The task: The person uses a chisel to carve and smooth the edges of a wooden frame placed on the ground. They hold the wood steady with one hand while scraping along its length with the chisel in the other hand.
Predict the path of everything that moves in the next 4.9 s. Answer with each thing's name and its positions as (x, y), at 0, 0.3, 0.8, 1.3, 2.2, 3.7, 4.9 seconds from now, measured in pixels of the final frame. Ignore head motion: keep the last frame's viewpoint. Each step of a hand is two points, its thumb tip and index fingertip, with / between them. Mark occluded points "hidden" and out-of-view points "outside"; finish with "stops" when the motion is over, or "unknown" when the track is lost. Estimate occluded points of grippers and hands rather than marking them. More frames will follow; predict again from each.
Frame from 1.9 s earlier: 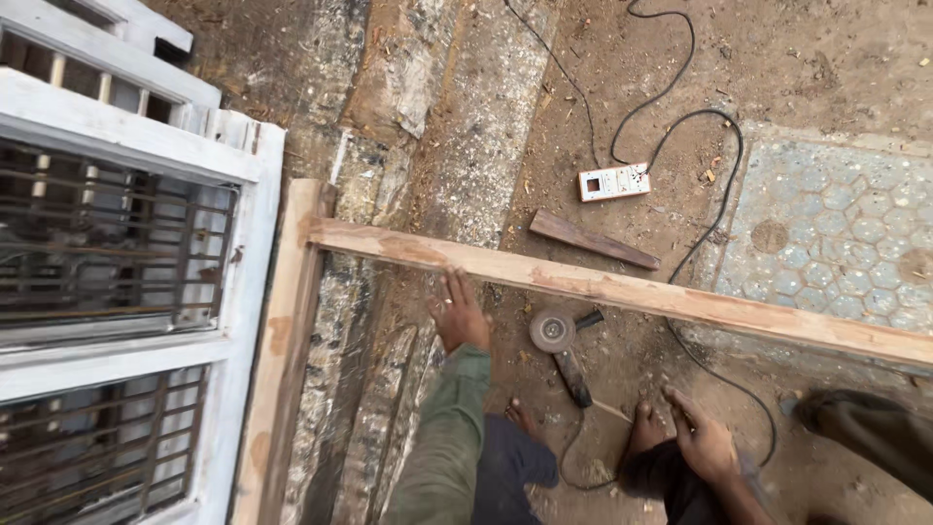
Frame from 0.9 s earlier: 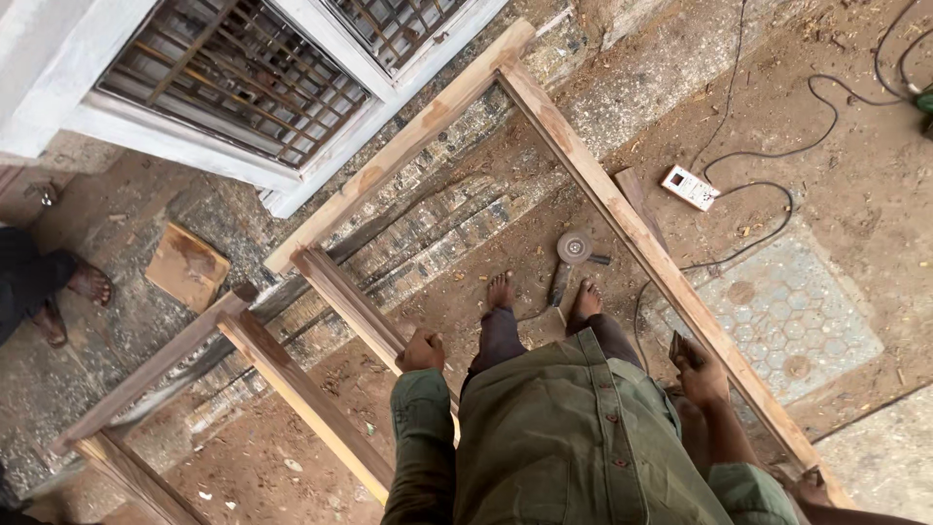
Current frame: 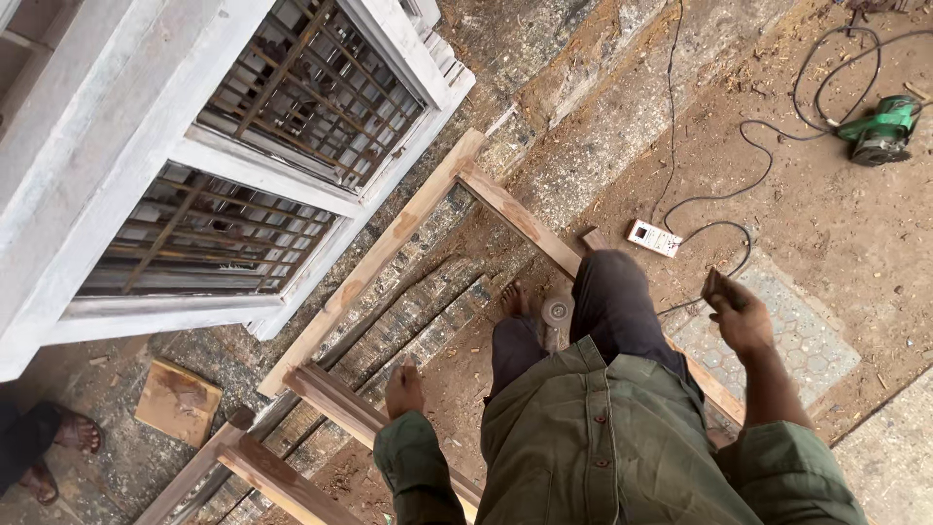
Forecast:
flat dark metal scraper blade: (717, 289) (771, 200) (788, 75) outside outside (560, 98) (566, 97)
left hand: (411, 352)/(413, 371) (426, 238)/(423, 249) (491, 248)/(489, 248) (656, 153)/(650, 158) outside (639, 227)/(612, 235) (635, 195)/(612, 211)
right hand: (713, 293)/(716, 274) (762, 199)/(770, 185) (778, 75)/(773, 65) outside outside (561, 103)/(559, 88) (567, 99)/(560, 98)

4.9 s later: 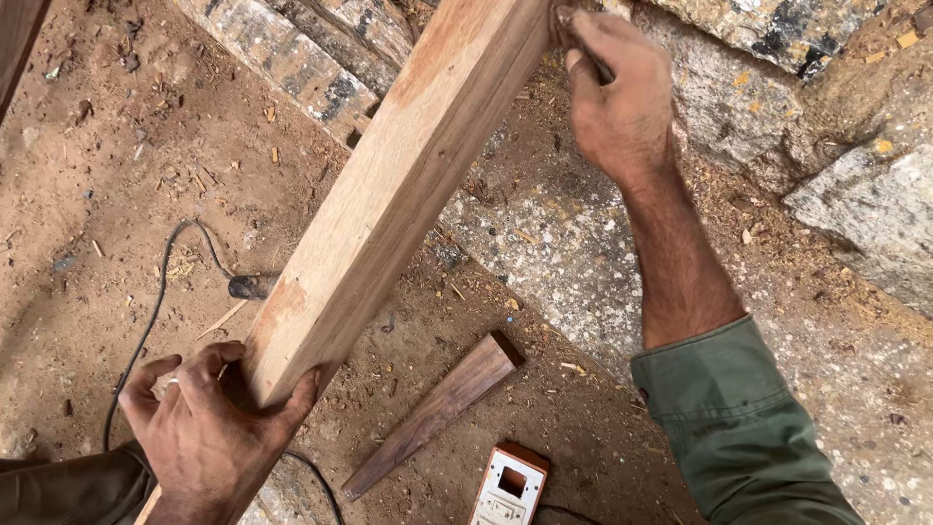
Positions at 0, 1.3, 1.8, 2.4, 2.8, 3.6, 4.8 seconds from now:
flat dark metal scraper blade: (583, 44) (480, 243) (363, 327) (493, 183) (492, 193) (339, 387) (437, 248)
left hand: (312, 383)/(231, 351) outside outside outside outside outside outside
right hand: (580, 49)/(572, 20) (471, 257)/(468, 234) (364, 334)/(360, 307) (489, 196)/(478, 172) (490, 198)/(480, 173) (353, 391)/(327, 363) (432, 241)/(420, 233)

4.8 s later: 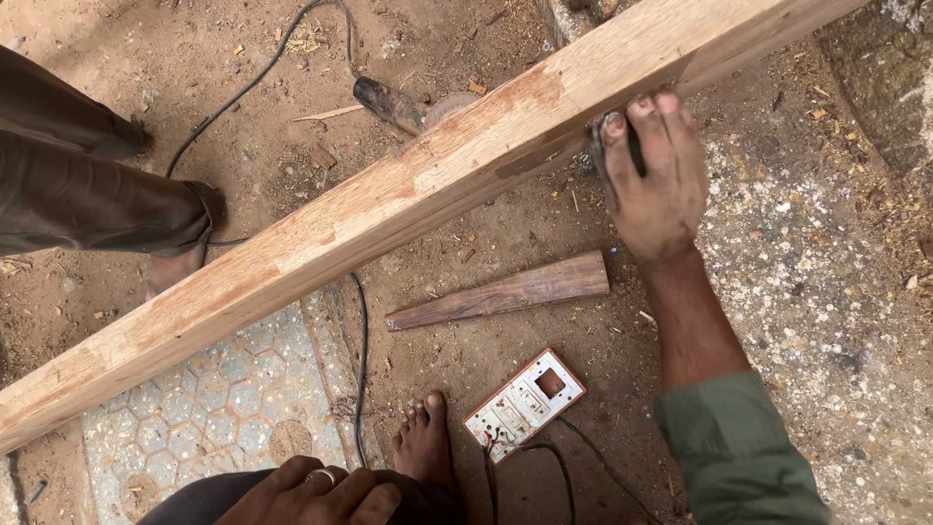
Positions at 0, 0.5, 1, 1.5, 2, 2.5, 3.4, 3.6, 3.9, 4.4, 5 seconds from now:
flat dark metal scraper blade: (606, 146) (642, 128) (711, 135) (778, 82) (619, 193) (448, 256) (746, 68) (616, 144) (484, 231) (466, 192) (569, 173)
left hand: (377, 512)/(384, 486) (378, 505)/(388, 480) (370, 516)/(380, 487) (355, 512)/(369, 481) (342, 516)/(359, 483) outside/(395, 454) outside outside outside outside/(389, 511) outside/(397, 513)
right hand: (598, 139)/(608, 117) (634, 117)/(648, 97) (713, 125)/(720, 91) (771, 93)/(789, 51) (611, 198)/(615, 161) (452, 271)/(448, 226) (732, 87)/(720, 59) (611, 154)/(594, 134) (479, 235)/(475, 198) (460, 205)/(471, 169) (565, 179)/(570, 137)

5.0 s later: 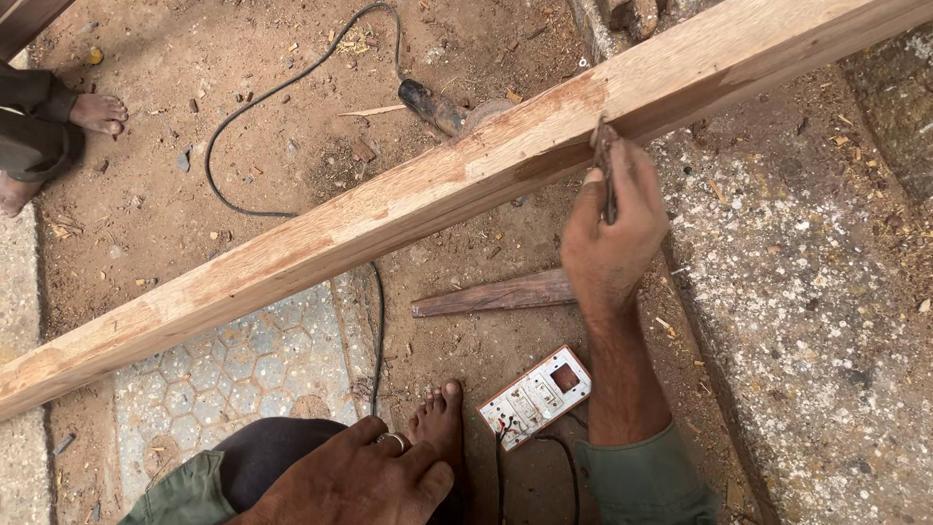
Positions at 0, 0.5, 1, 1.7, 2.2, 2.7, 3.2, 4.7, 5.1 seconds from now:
flat dark metal scraper blade: (605, 171) (531, 158) (526, 161) (653, 83) (488, 172) (596, 226) (535, 206) (568, 192) (441, 241)
left hand: (415, 497)/(415, 471) (431, 502)/(433, 468) (454, 410)/(448, 382) (435, 421)/(424, 390) (283, 521)/(253, 470) (215, 326)/(177, 279) (224, 326)/(194, 290) (234, 325)/(194, 276) (233, 325)/(193, 275)
right hand: (601, 175)/(609, 139) (527, 170)/(522, 149) (560, 162)/(503, 150) (638, 102)/(609, 90) (506, 192)/(474, 164) (579, 228)/(582, 195) (515, 198)/(544, 179) (567, 202)/(573, 170) (435, 246)/(440, 218)

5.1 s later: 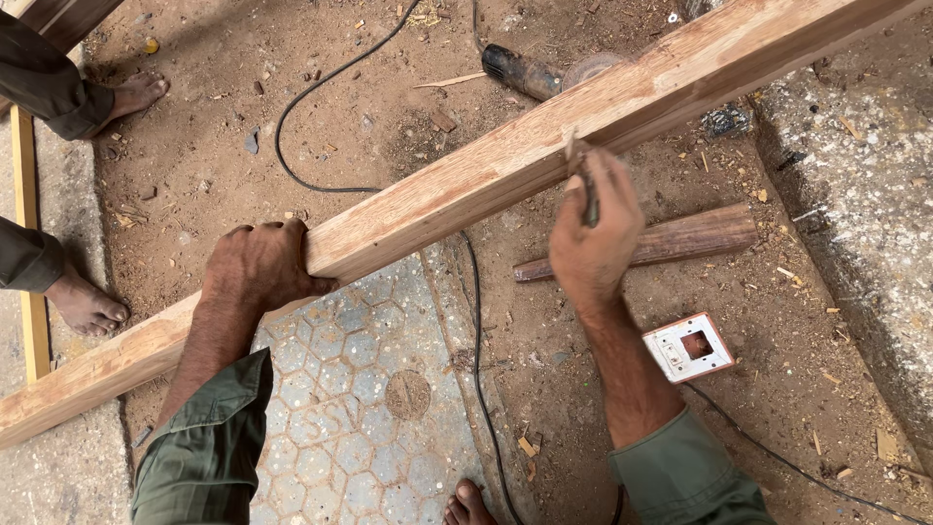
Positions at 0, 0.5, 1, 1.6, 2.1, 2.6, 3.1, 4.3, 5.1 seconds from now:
flat dark metal scraper blade: (583, 178) (675, 146) (580, 193) (472, 229) (421, 277) (493, 225) (575, 201) (385, 290) (464, 239)
left hand: (339, 292)/(293, 244) (336, 296)/(284, 246) (334, 290)/(287, 249) (347, 288)/(298, 229) stops
right hand: (580, 182)/(580, 155) (671, 152)/(661, 138) (577, 201)/(583, 170) (460, 235)/(478, 203) (419, 277)/(421, 251) (484, 234)/(487, 210) (560, 209)/(570, 185) (400, 300)/(391, 270) (464, 252)/(467, 225)

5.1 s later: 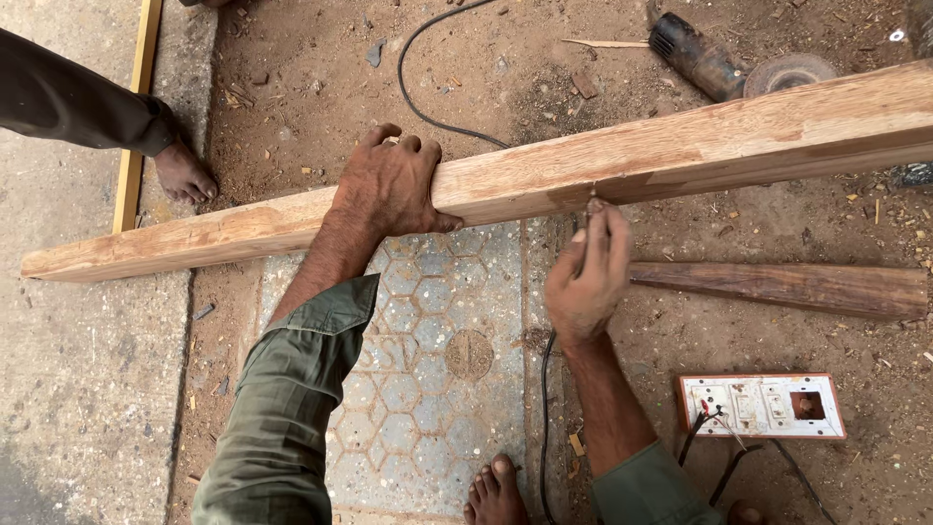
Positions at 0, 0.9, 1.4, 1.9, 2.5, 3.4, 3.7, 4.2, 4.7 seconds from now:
flat dark metal scraper blade: (589, 222) (534, 255) (644, 276) (641, 163) (474, 235) (624, 223) (534, 215) (509, 283) (558, 359)
left hand: (459, 238)/(426, 163) (459, 244)/(425, 169) (559, 256)/(599, 153) (379, 251)/(358, 177) (381, 225)/(358, 153) (382, 237)/(396, 144) (387, 231)/(400, 139) (445, 244)/(505, 130) (531, 275)/(604, 183)
right hand: (584, 235)/(597, 207) (536, 263)/(541, 239) (635, 280)/(655, 255) (638, 191)/(660, 162) (461, 239)/(461, 225) (617, 226)/(633, 196) (531, 221)/(550, 191) (493, 290)/(503, 263) (543, 360)/(569, 345)

